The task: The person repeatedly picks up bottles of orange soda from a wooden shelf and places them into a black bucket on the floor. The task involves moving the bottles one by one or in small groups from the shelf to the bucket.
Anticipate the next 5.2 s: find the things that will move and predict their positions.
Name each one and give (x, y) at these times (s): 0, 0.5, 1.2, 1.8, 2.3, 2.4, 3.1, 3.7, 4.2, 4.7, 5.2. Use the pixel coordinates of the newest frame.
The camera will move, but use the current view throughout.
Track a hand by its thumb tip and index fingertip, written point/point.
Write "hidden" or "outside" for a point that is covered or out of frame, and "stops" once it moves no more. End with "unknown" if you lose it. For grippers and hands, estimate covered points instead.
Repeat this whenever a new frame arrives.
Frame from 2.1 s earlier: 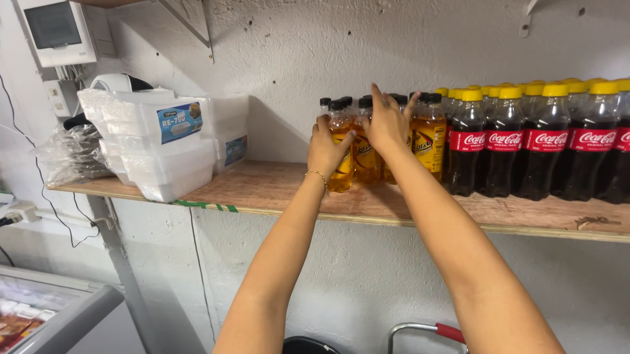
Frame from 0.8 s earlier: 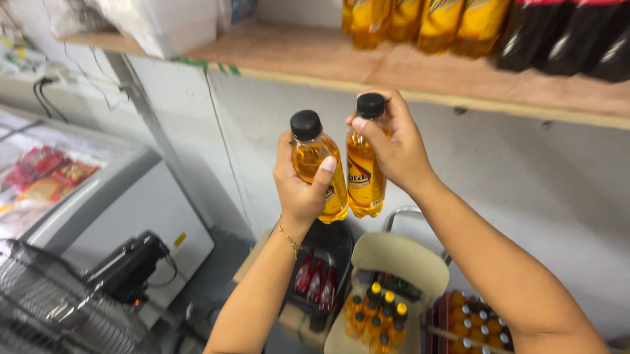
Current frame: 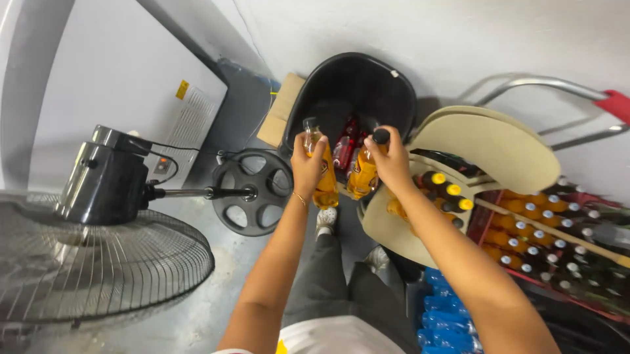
orange soda bottle with black cap: (321, 168) (323, 154) (332, 132) (331, 128) (304, 133) stops
orange soda bottle with black cap: (365, 167) (347, 149) (342, 141) (344, 133) (315, 126) stops
left hand: (325, 135)/(314, 132) (329, 126)/(314, 117) (327, 126)/(320, 108) (331, 132)/(320, 121) (328, 144)/(313, 129) (330, 144)/(316, 130) (381, 126)/(365, 111) (585, 99)/(563, 26) unknown
right hand: (365, 141)/(376, 131) (350, 126)/(362, 122) (346, 116)/(354, 108) (342, 131)/(353, 116) (341, 148)/(348, 133) (342, 150)/(346, 134) (411, 137)/(410, 128) outside unknown

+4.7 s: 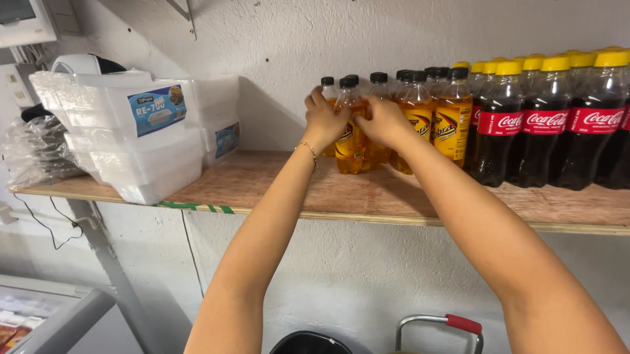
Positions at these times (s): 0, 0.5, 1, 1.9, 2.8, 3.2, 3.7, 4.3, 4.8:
orange soda bottle with black cap: (349, 130) (351, 133) (357, 118) (342, 307) outside outside outside outside outside
left hand: (347, 107)/(322, 89) (356, 129)/(342, 123) (361, 118)/(340, 104) (349, 339)/(311, 299) outside outside outside outside outside
right hand: (360, 120)/(365, 101) (359, 136)/(366, 107) (369, 129)/(380, 86) (357, 347)/(344, 292) outside outside outside outside outside

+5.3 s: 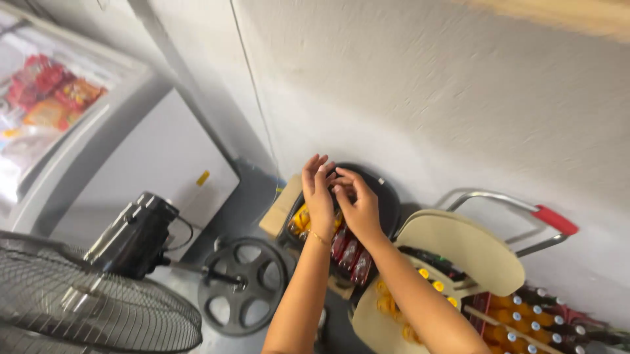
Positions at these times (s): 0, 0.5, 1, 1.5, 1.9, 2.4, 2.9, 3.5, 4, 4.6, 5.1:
orange soda bottle with black cap: hidden hidden hidden outside outside outside hidden (432, 287) (353, 292) (363, 274) (368, 254)
left hand: (322, 168)/(316, 155) (391, 144)/(380, 95) unknown
right hand: (338, 188)/(335, 168) (408, 207)/(400, 200) outside unknown

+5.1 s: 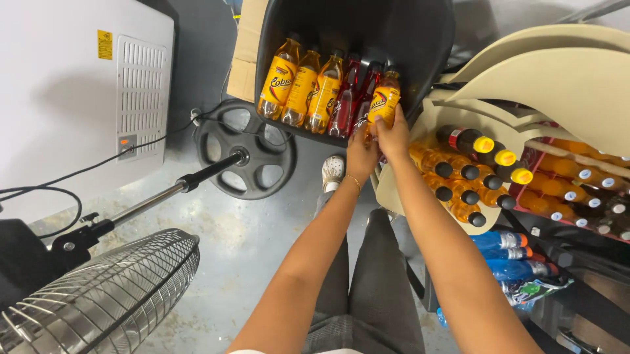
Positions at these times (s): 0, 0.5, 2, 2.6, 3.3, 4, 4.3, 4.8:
orange soda bottle with black cap: (383, 104) (380, 98) hidden hidden hidden (359, 115) stops
right hand: (370, 118)/(393, 104) (377, 130)/(395, 112) unknown

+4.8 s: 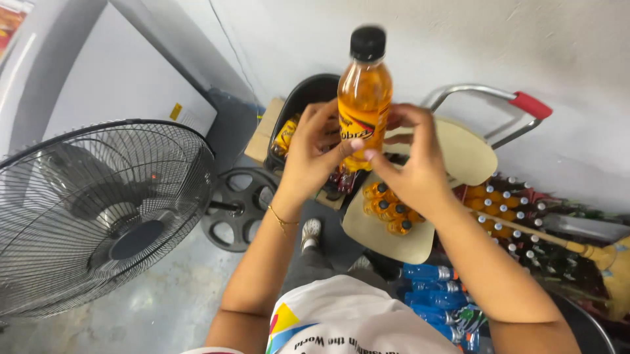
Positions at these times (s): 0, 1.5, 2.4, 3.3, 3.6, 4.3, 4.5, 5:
orange soda bottle with black cap: (363, 106) (336, 147) (326, 127) stops
left hand: (365, 142)/(347, 98) (330, 165)/(326, 155) (361, 80)/(355, 64) unknown
right hand: (368, 148)/(398, 104) (329, 160)/(341, 148) (373, 85)/(386, 63) unknown

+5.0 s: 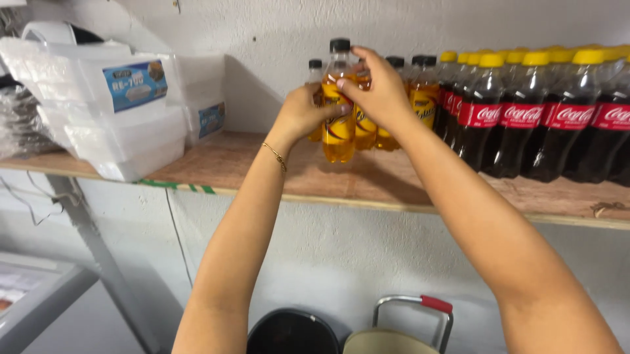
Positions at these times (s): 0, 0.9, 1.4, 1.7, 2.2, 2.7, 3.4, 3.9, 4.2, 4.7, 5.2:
orange soda bottle with black cap: (339, 105) (301, 290) (284, 341) outside outside (294, 348) (288, 338) (271, 320) hidden hidden hidden
left hand: (342, 113)/(332, 97) (301, 290)/(273, 246) (286, 347)/(272, 338) outside outside outside outside/(271, 353) (263, 313)/(254, 310) (257, 277)/(242, 274) (255, 217)/(228, 206) (313, 97)/(300, 76)
right hand: (343, 86)/(354, 49) (325, 304)/(318, 249) outside/(300, 335) outside outside outside/(301, 351) outside/(295, 343) (271, 318)/(277, 296) (264, 296)/(270, 273) (279, 267)/(287, 242) (338, 115)/(335, 88)

